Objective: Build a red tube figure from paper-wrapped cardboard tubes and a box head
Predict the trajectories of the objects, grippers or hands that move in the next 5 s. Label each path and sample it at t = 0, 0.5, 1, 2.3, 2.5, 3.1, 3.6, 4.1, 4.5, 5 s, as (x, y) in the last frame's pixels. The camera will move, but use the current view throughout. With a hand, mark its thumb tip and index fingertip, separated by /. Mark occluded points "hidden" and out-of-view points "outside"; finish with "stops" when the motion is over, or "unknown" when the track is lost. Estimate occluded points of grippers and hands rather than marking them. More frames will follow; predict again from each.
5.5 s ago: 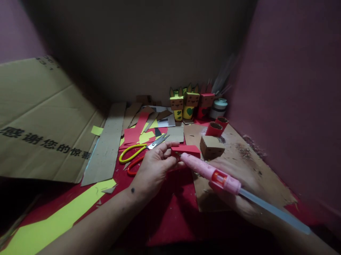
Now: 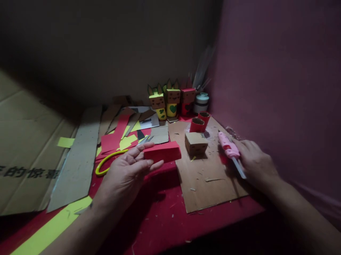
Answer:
pink hot glue gun: (231, 149) (238, 152) stops
red paper-wrapped cardboard tube: (163, 153) (168, 156) (167, 158) (171, 159) (172, 159) (168, 158) (168, 156) (161, 154) stops
left hand: (159, 160)/(154, 144) (161, 164)/(156, 145) (161, 164)/(156, 146) (167, 166)/(165, 157) (167, 168)/(165, 158) (167, 161)/(160, 159) (170, 163)/(160, 143) (161, 156)/(151, 140) (167, 158)/(154, 142) (168, 159)/(154, 142)
right hand: (234, 153)/(228, 141) (195, 153)/(186, 139) (189, 159)/(178, 146) (176, 153)/(179, 149) (177, 155)/(180, 148) (174, 159)/(174, 152) (168, 159)/(172, 148) (181, 160)/(174, 144) (167, 157)/(165, 141) (172, 161)/(166, 144)

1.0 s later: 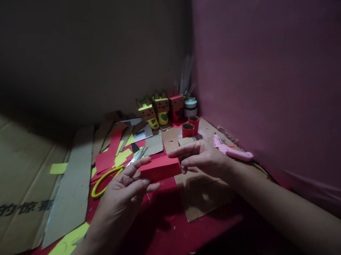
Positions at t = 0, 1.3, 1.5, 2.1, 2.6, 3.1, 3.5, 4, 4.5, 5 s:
left hand: (155, 177)/(149, 159) (162, 177)/(159, 169) (162, 180)/(159, 169) (161, 172)/(154, 171) (164, 174)/(153, 155) (155, 168)/(145, 153) (162, 169)/(148, 154) (163, 170)/(148, 154) (161, 172)/(148, 153) (158, 169)/(145, 155)
right hand: (181, 167)/(169, 156) (169, 162)/(172, 158) (171, 165)/(173, 157) (167, 169)/(167, 162) (162, 171)/(165, 158) (175, 169)/(165, 154) (161, 168)/(158, 152) (167, 172)/(159, 155) (168, 166)/(167, 150) (166, 170)/(165, 150)

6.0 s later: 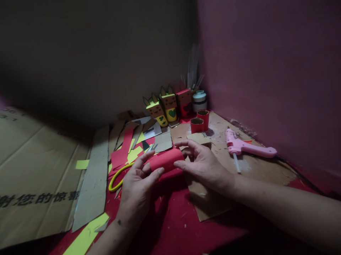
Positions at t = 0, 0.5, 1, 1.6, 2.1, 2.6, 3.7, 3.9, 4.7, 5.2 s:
red paper-wrapped cardboard tube: (166, 161) (166, 166) (172, 158) (173, 159) (171, 160) (170, 164) (170, 162) (170, 166) (171, 181) (176, 185)
left hand: (166, 166)/(154, 151) (173, 168)/(158, 153) (159, 163)/(148, 149) (148, 158)/(150, 171) (165, 166)/(163, 165) (175, 170)/(172, 161) (152, 162)/(147, 153) (153, 164)/(152, 151) (163, 175)/(166, 169) (165, 179)/(172, 174)
right hand: (176, 164)/(173, 146) (176, 171)/(167, 151) (180, 160)/(178, 146) (180, 160)/(178, 148) (177, 162)/(176, 150) (175, 168)/(172, 152) (178, 167)/(173, 150) (184, 170)/(174, 153) (178, 176)/(165, 171) (181, 175)/(169, 178)

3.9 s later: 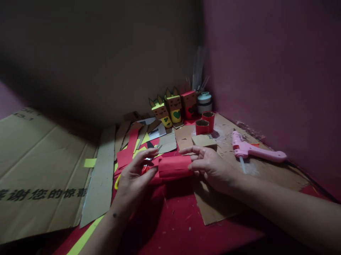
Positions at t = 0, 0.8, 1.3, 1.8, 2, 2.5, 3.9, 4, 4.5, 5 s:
red paper-wrapped cardboard tube: (175, 167) (176, 182) (181, 186) (185, 168) (186, 165) (188, 165) (177, 184) (176, 183) (177, 186) (177, 188)
left hand: (158, 164)/(157, 151) (168, 176)/(171, 170) (170, 180)/(177, 175) (163, 164)/(163, 160) (160, 160)/(160, 168) (165, 167)/(161, 177) (176, 184)/(178, 184) (177, 183)/(179, 183) (180, 188)/(178, 187) (182, 191)/(177, 187)
right hand: (189, 171)/(179, 153) (183, 177)/(170, 171) (186, 176)/(174, 178) (189, 172)/(181, 171) (191, 172)/(183, 173) (190, 168)/(185, 173) (180, 183)/(178, 187) (179, 180)/(176, 186) (180, 186)/(177, 187) (179, 185)/(178, 187)

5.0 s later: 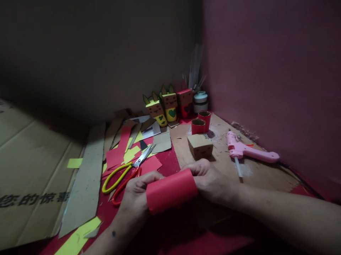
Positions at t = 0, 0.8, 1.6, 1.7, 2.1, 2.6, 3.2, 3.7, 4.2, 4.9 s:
red paper-wrapped cardboard tube: (172, 191) (173, 186) (171, 179) (172, 182) (171, 182) (171, 179) (175, 173) (177, 175) (176, 182) (176, 179)
left hand: (177, 194)/(172, 190) (171, 189)/(168, 188) (171, 186)/(171, 186) (172, 188)/(170, 187) (174, 186)/(174, 185) (172, 180)/(171, 185) (166, 171)/(168, 170) (161, 172)/(162, 170) (153, 174)/(162, 169) (169, 179)/(168, 190)
right hand: (174, 189)/(172, 191) (175, 184)/(173, 187) (175, 179)/(173, 177) (176, 180)/(173, 177) (177, 181)/(172, 174) (178, 176)/(174, 165) (178, 174)/(171, 172) (178, 173)/(171, 159) (183, 171)/(169, 165) (173, 191)/(164, 172)

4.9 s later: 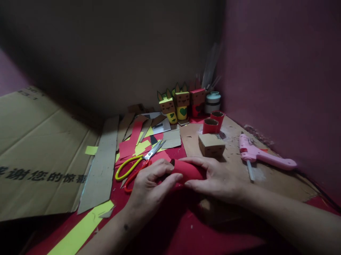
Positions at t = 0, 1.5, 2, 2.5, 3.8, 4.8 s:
red paper-wrapped cardboard tube: (188, 173) (198, 161) (200, 162) (201, 165) (198, 163) (196, 166)
scissors with yellow and red handles: (141, 161) (135, 158) hidden hidden (150, 184) (157, 188)
left hand: (181, 172)/(179, 182) (137, 166)/(135, 159) unknown
right hand: (183, 184)/(175, 166) (194, 179)/(187, 159) (196, 179)/(184, 156) (196, 188)/(190, 165) (194, 168)/(186, 157) (193, 180)/(184, 157)

